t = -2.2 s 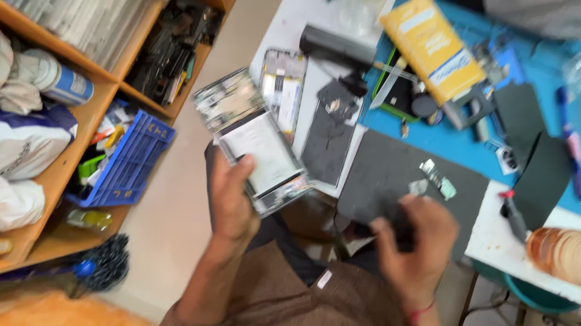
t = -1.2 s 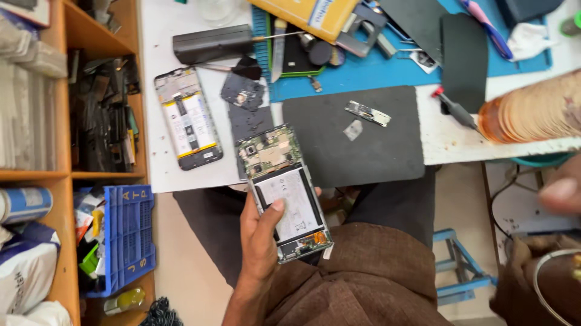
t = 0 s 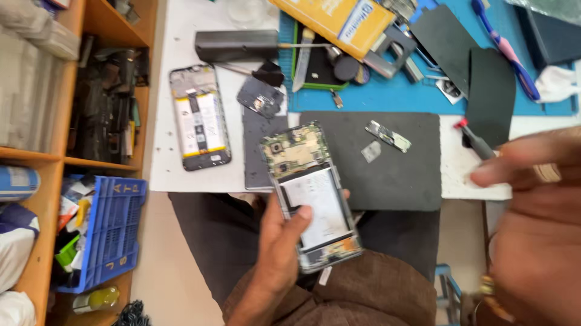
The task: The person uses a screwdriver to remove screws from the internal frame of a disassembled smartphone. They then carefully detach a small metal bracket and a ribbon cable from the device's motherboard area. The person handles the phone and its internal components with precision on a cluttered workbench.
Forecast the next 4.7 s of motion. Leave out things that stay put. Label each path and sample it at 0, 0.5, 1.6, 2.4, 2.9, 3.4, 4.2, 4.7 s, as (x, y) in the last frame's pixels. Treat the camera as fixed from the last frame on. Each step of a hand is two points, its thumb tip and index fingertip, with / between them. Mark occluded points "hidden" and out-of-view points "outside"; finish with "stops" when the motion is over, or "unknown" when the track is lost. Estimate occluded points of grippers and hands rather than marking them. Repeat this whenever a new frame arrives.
opened smartphone with exposed motherboard and white battery: (310, 197) (331, 161) (337, 155) (340, 145) (335, 152) (340, 156) (359, 134) (352, 123)
left hand: (308, 208)/(311, 174) (328, 177)/(327, 144) (315, 155)/(336, 142) (319, 147)/(342, 134) (324, 154)/(336, 137) (333, 158)/(336, 142) (341, 136)/(353, 104) (346, 126)/(355, 98)
right hand: (524, 198)/(523, 142) (389, 172)/(374, 156) (375, 177)/(373, 154) (369, 169)/(368, 163) (384, 154)/(374, 159) (389, 156)/(381, 155) (404, 140)/(412, 141) unknown

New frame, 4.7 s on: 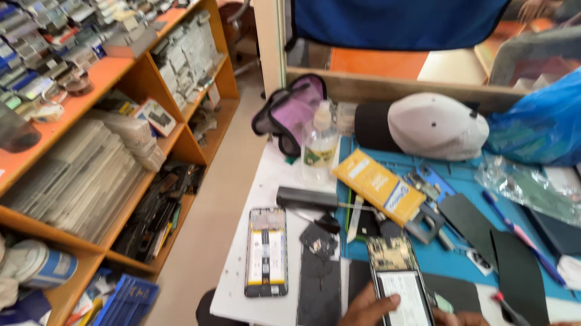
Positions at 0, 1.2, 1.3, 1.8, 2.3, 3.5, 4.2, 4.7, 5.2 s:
opened smartphone with exposed motherboard and white battery: (399, 294) (410, 298) (411, 297) (410, 295) (410, 294) (413, 297) (408, 290) (355, 204) hidden
left hand: (396, 297)/(400, 270) (400, 315)/(406, 284) (398, 311)/(405, 283) (395, 299)/(406, 286) (403, 313)/(407, 286) (403, 303)/(432, 309) outside (375, 284)/(414, 282) (385, 286)/(418, 285)

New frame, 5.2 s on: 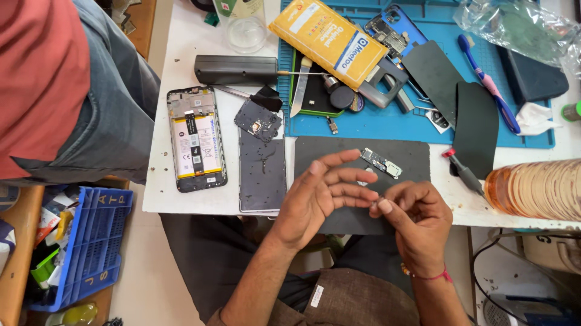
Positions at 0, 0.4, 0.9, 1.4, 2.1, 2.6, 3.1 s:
left hand: (315, 163)/(358, 154) (351, 190)/(370, 181) (359, 201)/(369, 182) (363, 204)/(371, 182) (366, 205)/(373, 182) stops
right hand: (387, 203)/(400, 206) (403, 204)/(401, 220) (410, 203)/(394, 194) (411, 203)/(398, 198) (403, 199)/(395, 192) (402, 201)/(394, 194) (398, 201)/(392, 194)

